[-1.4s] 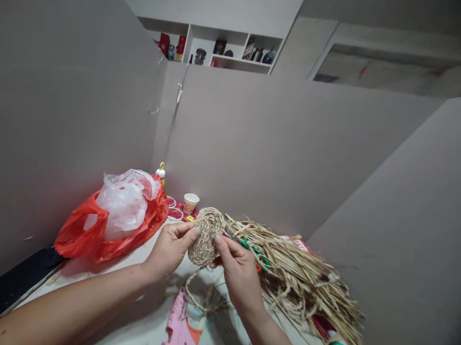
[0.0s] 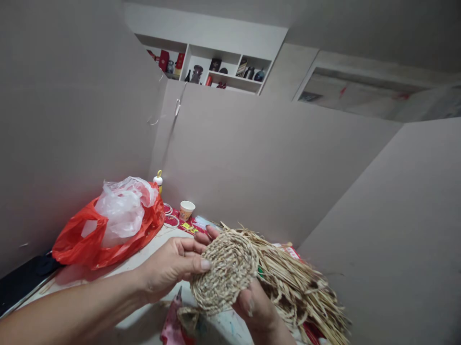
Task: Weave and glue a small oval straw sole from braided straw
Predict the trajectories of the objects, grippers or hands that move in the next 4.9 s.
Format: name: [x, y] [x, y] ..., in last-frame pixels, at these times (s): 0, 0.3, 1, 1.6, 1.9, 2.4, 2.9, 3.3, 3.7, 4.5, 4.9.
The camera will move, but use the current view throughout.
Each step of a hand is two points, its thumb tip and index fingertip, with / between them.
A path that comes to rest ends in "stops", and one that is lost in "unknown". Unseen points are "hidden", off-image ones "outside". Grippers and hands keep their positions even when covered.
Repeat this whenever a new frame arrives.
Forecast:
oval woven straw sole: [224, 273] [226, 281] [206, 250] [196, 253] [193, 258] [196, 258] [193, 254] [193, 251] [196, 250] [197, 256] [197, 250]
left hand: [215, 267]/[214, 259] [219, 279]/[226, 267] [207, 251]/[209, 245] [206, 248]/[205, 247] [209, 254]/[202, 254] [212, 256]/[208, 261] [209, 250]/[202, 257] [207, 244]/[203, 248] [209, 249]/[204, 247] [212, 257]/[203, 265] [209, 245]/[206, 248]
right hand: [245, 301]/[215, 241] [241, 306]/[210, 245] [221, 258]/[220, 253] [212, 255]/[212, 257] [210, 258]/[211, 261] [211, 263]/[209, 273] [209, 257]/[204, 268] [209, 256]/[205, 251] [213, 254]/[210, 253] [211, 262]/[207, 272] [217, 251]/[208, 252]

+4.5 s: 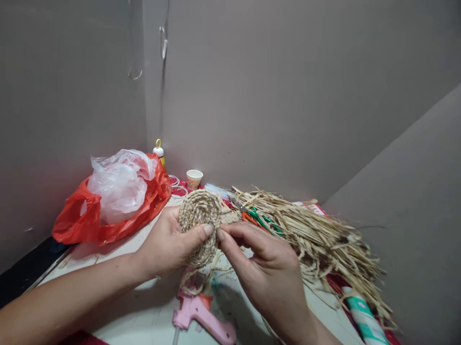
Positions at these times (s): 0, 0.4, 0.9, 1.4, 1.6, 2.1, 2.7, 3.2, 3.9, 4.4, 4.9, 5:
oval woven straw sole: [201, 227] [200, 221] [198, 221] [200, 225] [199, 230] [200, 232] [201, 241] [199, 226] [201, 237] [199, 233] [209, 218] [220, 215]
left hand: [220, 228]/[209, 237] [214, 214]/[212, 217] [216, 218]/[212, 218] [220, 227]/[214, 227] [222, 229]/[214, 231] [220, 236]/[225, 231] [225, 234]/[225, 243] [215, 213]/[214, 220] [223, 243]/[225, 227] [221, 236]/[221, 233] [198, 194]/[211, 205] [193, 188]/[207, 197]
right hand: [219, 232]/[215, 244] [226, 220]/[215, 221] [224, 227]/[220, 224] [225, 233]/[222, 239] [224, 238]/[220, 244] [240, 226]/[235, 226] [228, 240]/[226, 239] [237, 213]/[226, 220] [227, 245]/[226, 247] [225, 240]/[224, 248] [222, 226]/[223, 234] [232, 218]/[231, 227]

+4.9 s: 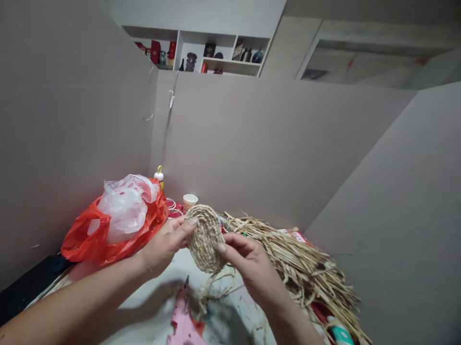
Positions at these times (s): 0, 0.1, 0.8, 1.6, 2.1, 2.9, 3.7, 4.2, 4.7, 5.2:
oval woven straw sole: [205, 239] [213, 237] [211, 286] [202, 239] [195, 249] [195, 247] [198, 253] [194, 243] [199, 251] [201, 255]
left hand: [198, 219]/[207, 228] [194, 214]/[204, 221] [214, 272]/[218, 242] [200, 228]/[198, 215] [205, 233]/[202, 232] [210, 241]/[214, 241] [216, 246]/[217, 250] [209, 235]/[206, 234] [215, 244]/[214, 244] [216, 248]/[213, 251]
right hand: [215, 245]/[215, 253] [222, 240]/[222, 247] [218, 274]/[217, 287] [208, 239]/[210, 254] [202, 249]/[203, 263] [213, 245]/[210, 246] [212, 250]/[213, 258] [227, 233]/[218, 241] [217, 242]/[216, 250] [216, 246]/[215, 257]

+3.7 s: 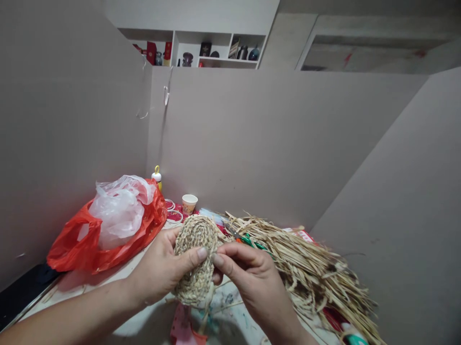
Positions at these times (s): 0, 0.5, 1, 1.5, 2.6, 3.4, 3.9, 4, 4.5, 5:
oval woven straw sole: [195, 261] [191, 249] [196, 257] [199, 262] [198, 249] [202, 256] [193, 245] [197, 250] [208, 234] [205, 236]
left hand: [215, 252]/[217, 256] [207, 238]/[205, 237] [214, 249]/[213, 249] [215, 253]/[213, 256] [214, 245]/[212, 246] [219, 254]/[213, 263] [208, 242]/[206, 244] [211, 246]/[212, 249] [197, 226]/[199, 224] [195, 225]/[196, 228]
right hand: [211, 256]/[213, 265] [228, 236]/[218, 245] [216, 246]/[216, 255] [215, 252]/[215, 264] [217, 248]/[216, 255] [216, 260]/[214, 277] [236, 241]/[232, 257] [224, 248]/[222, 260] [223, 240]/[218, 248] [224, 243]/[219, 257]

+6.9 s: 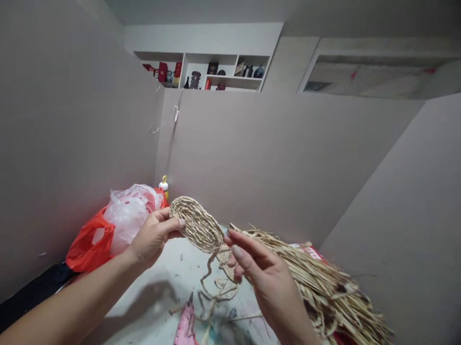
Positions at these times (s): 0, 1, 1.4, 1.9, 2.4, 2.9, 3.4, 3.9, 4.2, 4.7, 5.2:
oval woven straw sole: [197, 224] [214, 245] [215, 246] [295, 222] [263, 236] [221, 248] [217, 257] [219, 266] [221, 268] [222, 272] [219, 276]
left hand: [187, 222]/[189, 219] [211, 247]/[216, 243] [211, 246]/[216, 243] [195, 220]/[192, 230] [200, 234]/[195, 234] [200, 227]/[204, 236] [208, 243]/[207, 255] [212, 247]/[210, 256] [215, 251]/[211, 260] [211, 248]/[213, 239] [210, 252]/[213, 242]
right hand: [234, 247]/[230, 232] [226, 248]/[223, 271] [225, 248]/[228, 275] [296, 228]/[294, 236] [272, 237]/[272, 254] [230, 247]/[231, 268] [223, 252]/[224, 268] [218, 256]/[211, 255] [218, 259]/[211, 259] [225, 253]/[219, 258] [218, 258]/[216, 266]

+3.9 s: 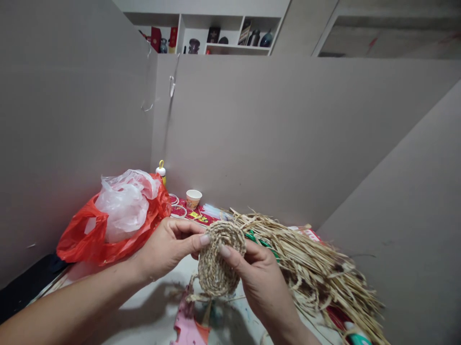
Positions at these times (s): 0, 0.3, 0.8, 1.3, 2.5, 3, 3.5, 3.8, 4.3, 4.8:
oval woven straw sole: [221, 258] [223, 260] [224, 263] [221, 268] [226, 270] [219, 241] [208, 229] [203, 231] [203, 240] [203, 244]
left hand: [213, 238]/[211, 247] [216, 243]/[212, 252] [212, 238]/[214, 228] [211, 243]/[214, 231] [211, 247]/[216, 220] [224, 255]/[224, 236] [218, 248]/[218, 237] [218, 252]/[216, 244] [220, 252]/[221, 252] [222, 253]/[219, 253]
right hand: [220, 247]/[211, 245] [220, 250]/[212, 249] [228, 242]/[221, 248] [220, 248]/[217, 256] [220, 254]/[222, 266] [240, 232]/[224, 236] [225, 246]/[220, 246] [223, 248]/[221, 245] [222, 251]/[221, 253] [218, 253]/[221, 259]

